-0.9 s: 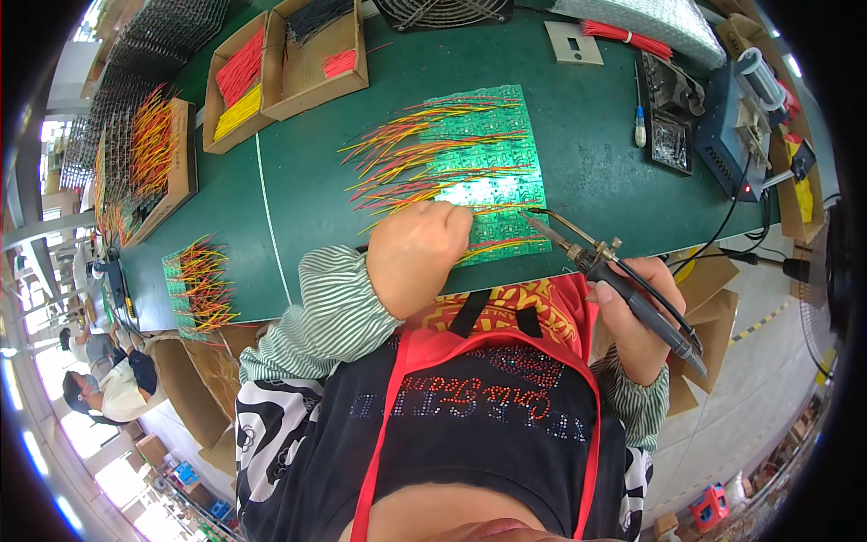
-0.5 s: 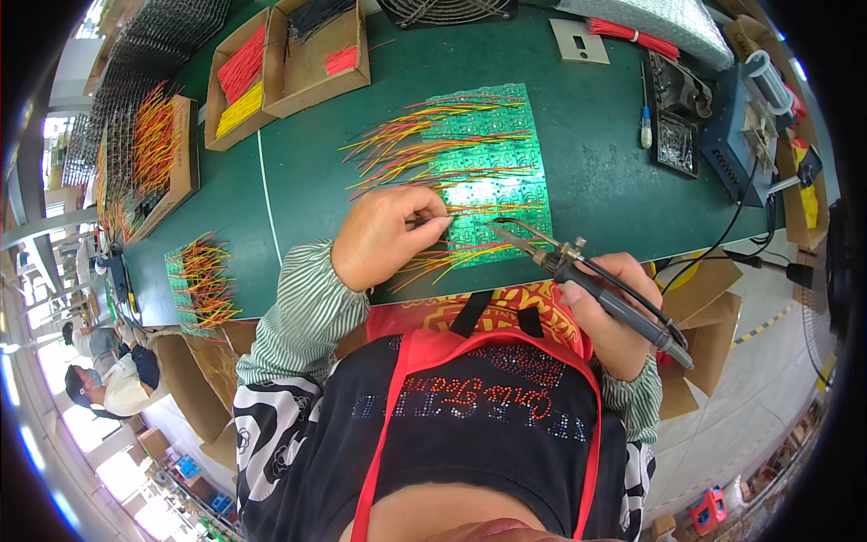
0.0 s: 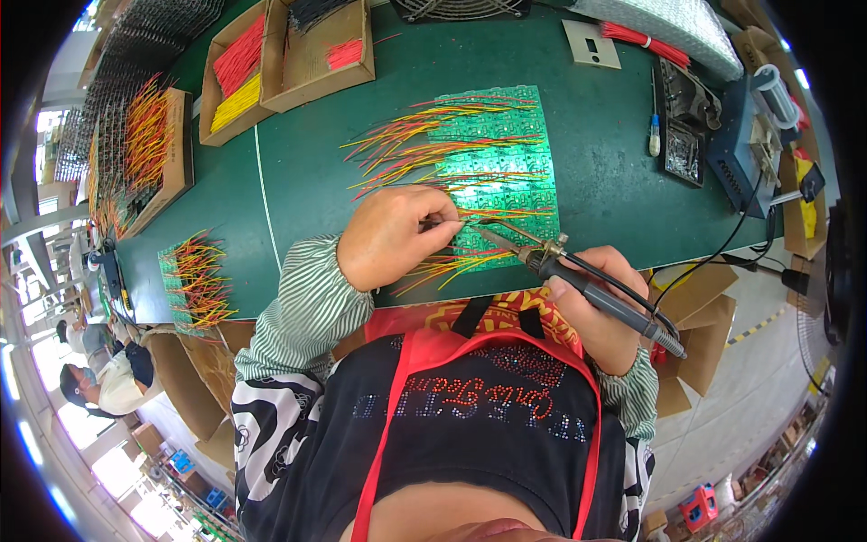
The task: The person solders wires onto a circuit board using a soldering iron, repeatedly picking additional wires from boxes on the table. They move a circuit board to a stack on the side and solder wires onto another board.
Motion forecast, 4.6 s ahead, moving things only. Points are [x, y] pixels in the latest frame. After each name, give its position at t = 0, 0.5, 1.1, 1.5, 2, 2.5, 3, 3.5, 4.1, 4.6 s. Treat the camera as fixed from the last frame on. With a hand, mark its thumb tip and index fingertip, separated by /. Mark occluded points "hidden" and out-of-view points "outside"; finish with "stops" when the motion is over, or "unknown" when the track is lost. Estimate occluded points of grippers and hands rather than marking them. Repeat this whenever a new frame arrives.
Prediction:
soldering iron with solder feed tube: [572, 279] [578, 278] [603, 285] [597, 279] [606, 281] [623, 287] [617, 280] [632, 288] [637, 283] [647, 285]
thin black wires: [436, 222] [436, 222] [485, 223] [487, 219] [489, 219] [511, 218] [512, 216] [525, 215] [541, 214] hidden
left hand: [454, 229]/[447, 221] [453, 229]/[446, 221] [475, 226]/[469, 219] [480, 227]/[472, 219] [479, 227]/[471, 219] [502, 223]/[495, 216] [502, 222]/[495, 216] [494, 206]/[488, 198] [529, 219]/[523, 211] unknown
right hand: [552, 280]/[565, 267] [561, 283]/[574, 270] [581, 289]/[595, 274] [577, 280]/[589, 268] [584, 287]/[598, 272] [603, 287]/[616, 274] [598, 284]/[611, 270] [614, 288]/[626, 277] [621, 283]/[631, 271] [631, 285]/[643, 273]

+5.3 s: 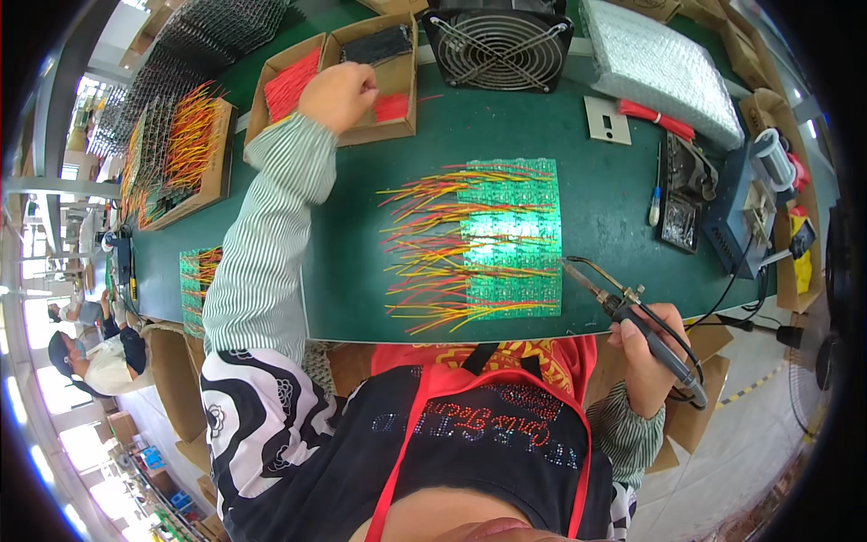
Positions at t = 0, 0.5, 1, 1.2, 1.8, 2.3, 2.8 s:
soldering iron with solder feed tube: [637, 325] [642, 310] [642, 301] [641, 306] [639, 313] stops
left hand: [372, 93]/[368, 91] [387, 54]/[383, 51] [386, 51]/[378, 49] [384, 50]/[376, 47] [374, 57]/[370, 52] [387, 57]/[380, 54] [376, 49]/[370, 44]
right hand: [625, 324]/[635, 312] [629, 307]/[639, 298] [630, 299]/[641, 290] [629, 304]/[640, 295] [629, 313]/[640, 304] [630, 309]/[640, 300] [623, 311]/[635, 299]

